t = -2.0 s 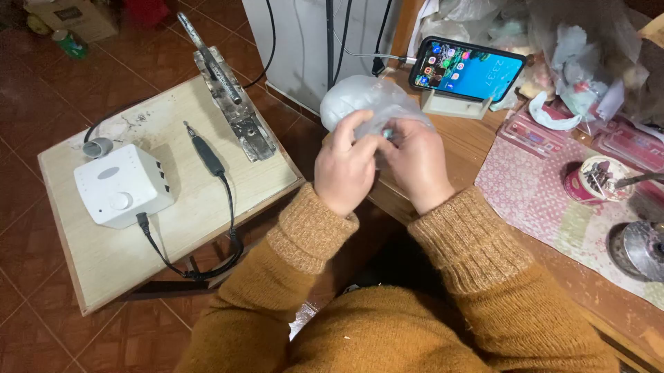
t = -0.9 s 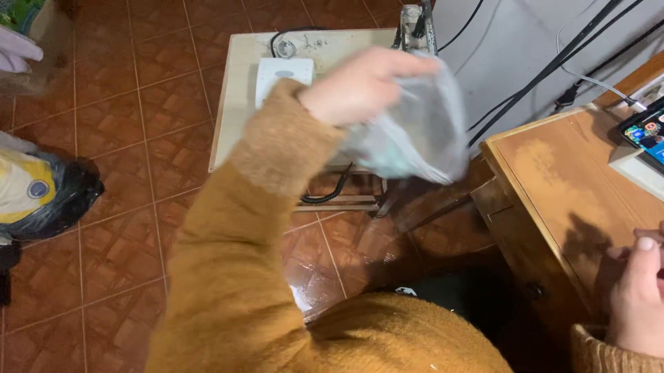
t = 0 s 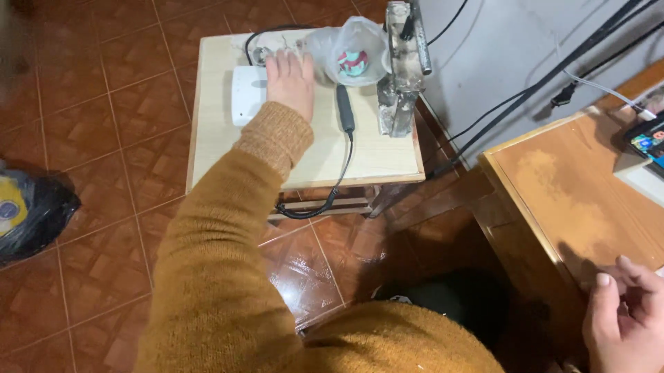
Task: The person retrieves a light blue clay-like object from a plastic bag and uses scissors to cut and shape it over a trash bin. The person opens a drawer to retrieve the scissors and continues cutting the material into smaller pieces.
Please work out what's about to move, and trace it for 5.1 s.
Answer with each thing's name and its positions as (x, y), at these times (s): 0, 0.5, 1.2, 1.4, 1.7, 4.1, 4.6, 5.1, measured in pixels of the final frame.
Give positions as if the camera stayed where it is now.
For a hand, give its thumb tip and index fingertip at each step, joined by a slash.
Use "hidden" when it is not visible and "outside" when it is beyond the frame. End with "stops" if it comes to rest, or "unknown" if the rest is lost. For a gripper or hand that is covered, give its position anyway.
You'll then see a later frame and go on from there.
white control box with a dial: (254, 95) (225, 84) (260, 103) stops
dark grey corded rotary handpiece: (344, 107) (344, 107) (319, 106) (306, 86) (318, 122) stops
left hand: (305, 81)/(303, 51) (271, 88)/(270, 72) (331, 133)/(317, 115) (330, 122)/(315, 102) (390, 133)/(362, 88) unknown
right hand: (602, 285)/(618, 274) (591, 285)/(605, 276) (592, 286)/(608, 277) stops

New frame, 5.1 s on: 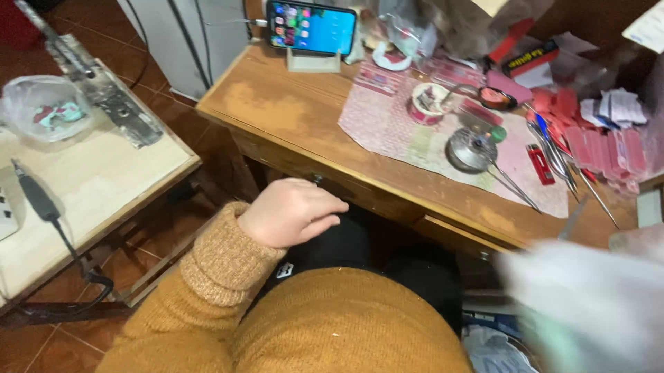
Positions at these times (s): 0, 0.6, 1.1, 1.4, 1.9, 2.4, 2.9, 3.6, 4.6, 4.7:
larger translucent white plastic bag: (586, 311) (320, 75) (345, 112) (334, 126) (334, 127) (332, 126) (321, 123) (312, 108) stops
light blue horseshoe-shaped dental cast: hidden hidden (318, 123) (320, 132) (333, 134) (320, 124) (308, 120) (336, 137) outside outside
left hand: (336, 222)/(341, 209) (299, 144)/(317, 96) (299, 146)/(297, 138) (309, 190)/(291, 164) (312, 132)/(318, 116) (304, 131)/(308, 121) (300, 144)/(304, 116) (331, 165)/(327, 122) unknown
right hand: (574, 226)/(579, 216) (326, 125)/(329, 114) (332, 142)/(327, 130) (332, 146)/(342, 109) (334, 157)/(342, 125) (340, 149)/(350, 139) (346, 150)/(342, 142) (359, 147)/(359, 129) outside outside

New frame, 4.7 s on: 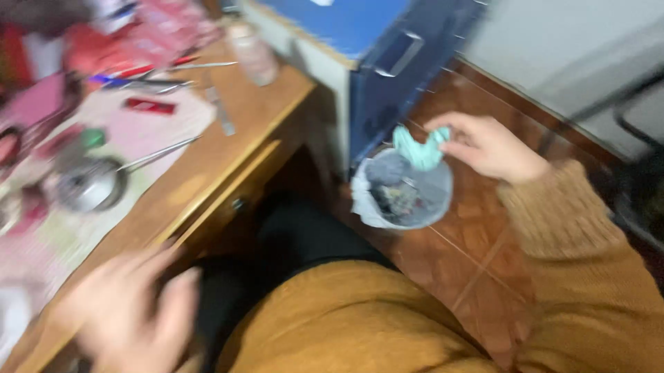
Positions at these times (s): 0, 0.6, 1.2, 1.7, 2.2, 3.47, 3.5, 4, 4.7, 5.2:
light blue horseshoe-shaped dental cast: (421, 148) (186, 284) (94, 356) (115, 356) (115, 348) (166, 314) (174, 309) (332, 155) (406, 117) (401, 138)
steel scissor-like cutting pliers: hidden hidden hidden hidden hidden outside outside outside (442, 145) (437, 151)
left hand: (189, 281)/(166, 251) (168, 307)/(178, 252) outside/(65, 332) outside/(89, 334) outside/(92, 327) (134, 334)/(132, 292) (151, 325)/(143, 283) (323, 166)/(315, 131) (410, 123)/(398, 102) (406, 143)/(395, 122)
right hand: (438, 152)/(424, 135) (267, 220)/(249, 199) (325, 272)/(303, 264) (267, 206)/(270, 198) (266, 246)/(259, 237) (325, 98)/(332, 108) (348, 72)/(354, 76) (439, 12)/outside (438, 195)/(420, 155) (429, 196)/(414, 163)

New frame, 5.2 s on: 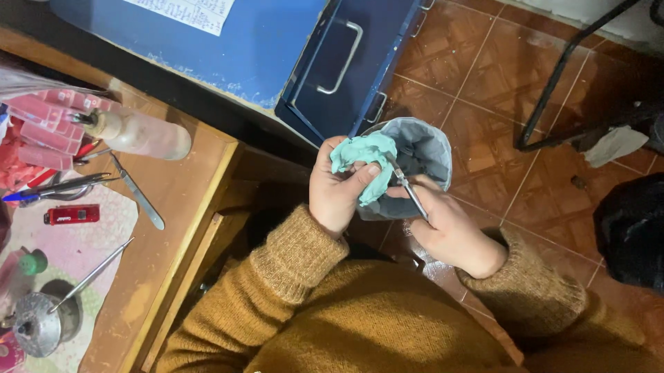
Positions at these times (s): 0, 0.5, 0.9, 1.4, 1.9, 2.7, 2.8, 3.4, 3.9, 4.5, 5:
light blue horseshoe-shaped dental cast: (368, 163) (370, 172) (370, 177) (373, 198) (371, 205) (365, 186) (364, 191) (364, 195) (365, 175) stops
steel scissor-like cutting pliers: (407, 186) (407, 194) (407, 197) (422, 207) (426, 209) (423, 212) (425, 214) (429, 216) (408, 193) stops
left hand: (375, 169)/(357, 145) (375, 176)/(361, 152) (376, 182)/(360, 156) (379, 206)/(365, 176) (374, 213)/(368, 181) (379, 196)/(360, 153) (380, 199)/(357, 157) (381, 207)/(355, 164) (373, 183)/(374, 158) (376, 183)/(377, 160) (378, 184)/(381, 163)
right hand: (414, 222)/(390, 190) (415, 221)/(399, 213) (417, 226)/(399, 218) (436, 221)/(429, 204) (440, 220)/(437, 211) (440, 251)/(411, 240) (443, 253)/(414, 242) (444, 250)/(421, 239) (417, 230)/(400, 214) stops

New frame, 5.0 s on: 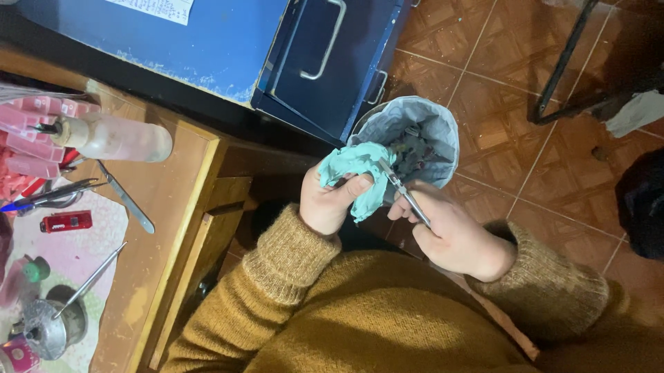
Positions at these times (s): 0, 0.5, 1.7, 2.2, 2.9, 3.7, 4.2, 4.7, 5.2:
light blue horseshoe-shaped dental cast: (360, 173) (359, 177) (365, 184) (362, 184) (370, 186) (372, 187) (366, 185) (374, 191) (370, 191)
left hand: (371, 180)/(373, 156) (370, 185)/(374, 163) (374, 193)/(383, 168) (372, 193)/(372, 171) (379, 195)/(380, 171) (376, 186)/(376, 169) (372, 184)/(374, 169) (378, 190)/(379, 169) (375, 190)/(380, 173)
right hand: (416, 224)/(394, 211) (425, 226)/(387, 190) (424, 233)/(391, 208) (426, 229)/(393, 201) (426, 225)/(399, 206) (419, 224)/(395, 198) (425, 218)/(407, 210) (425, 227)/(401, 191) (428, 222)/(403, 209)

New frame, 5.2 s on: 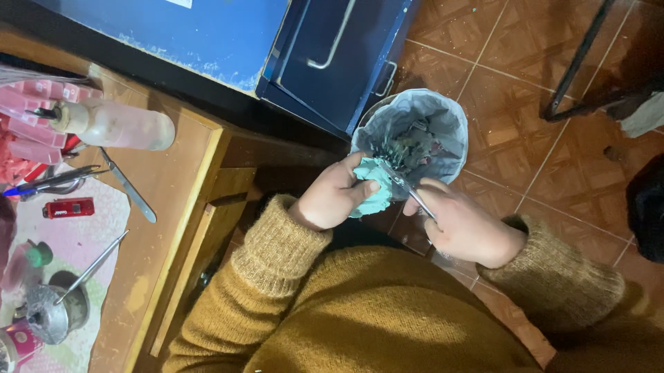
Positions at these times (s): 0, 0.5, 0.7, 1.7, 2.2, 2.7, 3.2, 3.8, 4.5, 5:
light blue horseshoe-shaped dental cast: (373, 185) (373, 196) (375, 195) (374, 187) (371, 193) (370, 185) (379, 179) (399, 194) (388, 178) (383, 171)
steel scissor-like cutting pliers: (412, 194) (412, 197) (415, 196) (412, 189) (406, 197) (407, 188) (429, 178) (448, 162) (451, 143) (440, 142)
left hand: (379, 184)/(384, 168) (382, 197)/(390, 184) (381, 198)/(391, 185) (378, 191)/(382, 183) (371, 196)/(377, 182) (369, 188)/(373, 171) (382, 176)/(387, 126) (400, 190)/(422, 161) (390, 168)/(392, 148) (380, 173)/(379, 131)
right hand: (430, 219)/(406, 205) (428, 223)/(400, 182) (428, 224)/(401, 183) (431, 220)/(412, 210) (433, 228)/(390, 202) (433, 219)/(410, 207) (462, 208)/(433, 174) (485, 174)/(463, 141) (430, 182)/(423, 163) (412, 189)/(414, 185)

